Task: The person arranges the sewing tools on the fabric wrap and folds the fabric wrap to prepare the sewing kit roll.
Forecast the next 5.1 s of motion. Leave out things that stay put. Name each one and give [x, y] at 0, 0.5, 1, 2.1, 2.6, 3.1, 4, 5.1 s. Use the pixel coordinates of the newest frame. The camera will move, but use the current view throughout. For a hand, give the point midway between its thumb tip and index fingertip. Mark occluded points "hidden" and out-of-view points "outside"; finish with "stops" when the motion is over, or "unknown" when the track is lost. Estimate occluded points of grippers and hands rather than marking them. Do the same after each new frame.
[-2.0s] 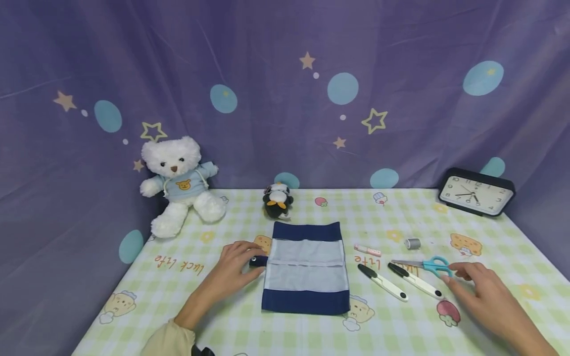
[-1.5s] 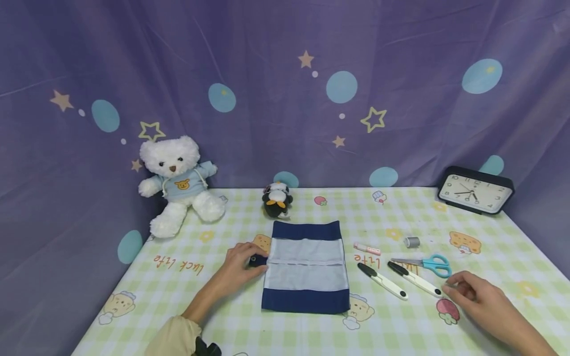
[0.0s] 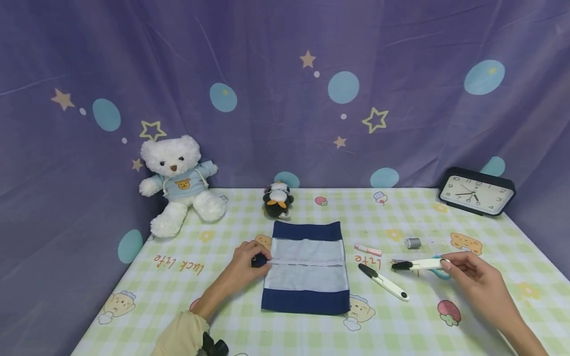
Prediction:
white thread snips with black cap: [419, 264] [403, 252] [377, 241] [320, 236] [312, 241] [306, 247] [302, 261] [303, 266]
right hand: [436, 261] [418, 241] [386, 225] [322, 216] [311, 221] [304, 226] [295, 238] [301, 240]

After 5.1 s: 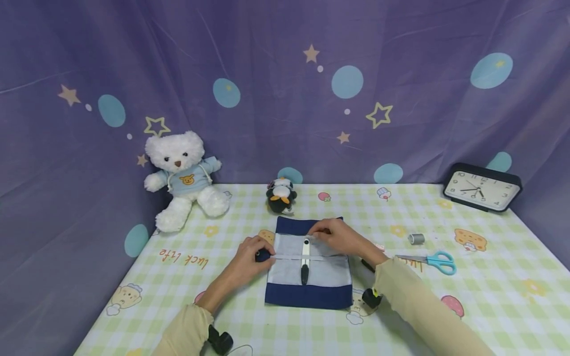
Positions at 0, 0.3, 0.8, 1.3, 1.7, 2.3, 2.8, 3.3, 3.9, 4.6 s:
white thread snips with black cap: [369, 266] [369, 266] [369, 266] [369, 266] [369, 266] [386, 277] [389, 276] [393, 272] [399, 261] [380, 245]
right hand: [304, 236] [326, 232] [369, 241] [393, 257] [401, 272] [400, 287] [399, 286] [405, 273] [408, 252] [389, 229]

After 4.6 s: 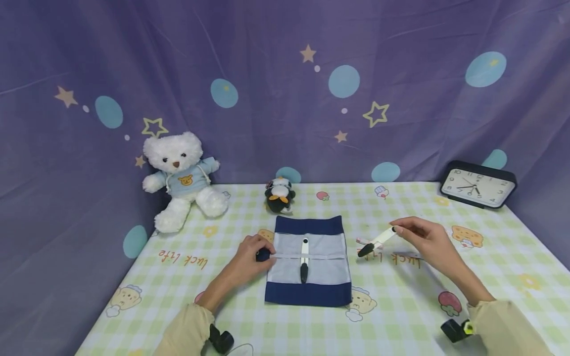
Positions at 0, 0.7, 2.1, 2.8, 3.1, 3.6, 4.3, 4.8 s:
white thread snips with black cap: [378, 241] [342, 233] [304, 234] [302, 233] stops
left hand: [269, 257] [284, 257] stops
right hand: [387, 227] [348, 215] [305, 215] [300, 213] [300, 212] [297, 211] stops

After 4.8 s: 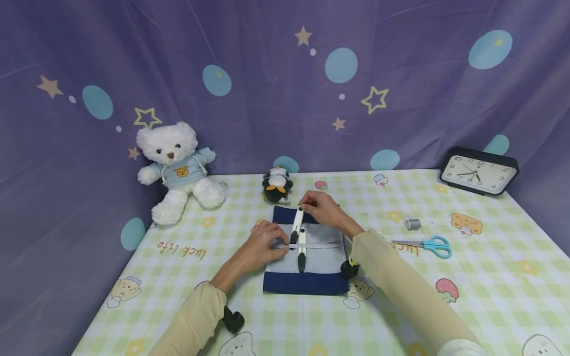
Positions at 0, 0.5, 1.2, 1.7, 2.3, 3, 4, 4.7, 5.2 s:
white thread snips with black cap: [297, 225] [297, 227] [294, 231] [294, 234] [294, 236] [293, 239] [293, 244] [292, 249] [291, 251]
right hand: [294, 207] [293, 208] [291, 211] [290, 214] [290, 215] [288, 221] [287, 225] [287, 230] [286, 230]

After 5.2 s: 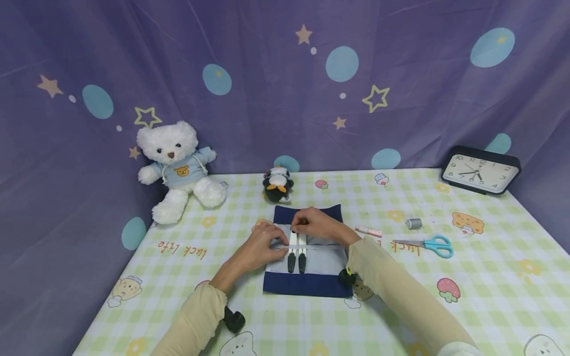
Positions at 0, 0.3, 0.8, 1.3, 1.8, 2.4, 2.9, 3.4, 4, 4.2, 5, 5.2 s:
left hand: [282, 248] [282, 248] [282, 249] [273, 248] [267, 248] stops
right hand: [286, 230] [286, 228] [306, 222] [353, 222] [406, 225] [441, 234] [441, 240] [437, 241] [438, 242] [438, 242] [439, 238] [440, 237]

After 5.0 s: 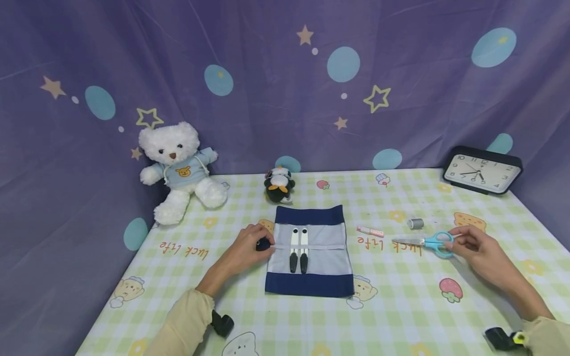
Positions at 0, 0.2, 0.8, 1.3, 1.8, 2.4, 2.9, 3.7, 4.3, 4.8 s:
scissors with light blue handles: [425, 242] [424, 241] [424, 236] [409, 228] [370, 221] [343, 222] [331, 223] [321, 232] [318, 241] [319, 247]
right hand: [441, 238] [441, 237] [439, 227] [424, 217] [381, 206] [349, 206] [331, 206] [313, 213] [307, 221] [306, 226]

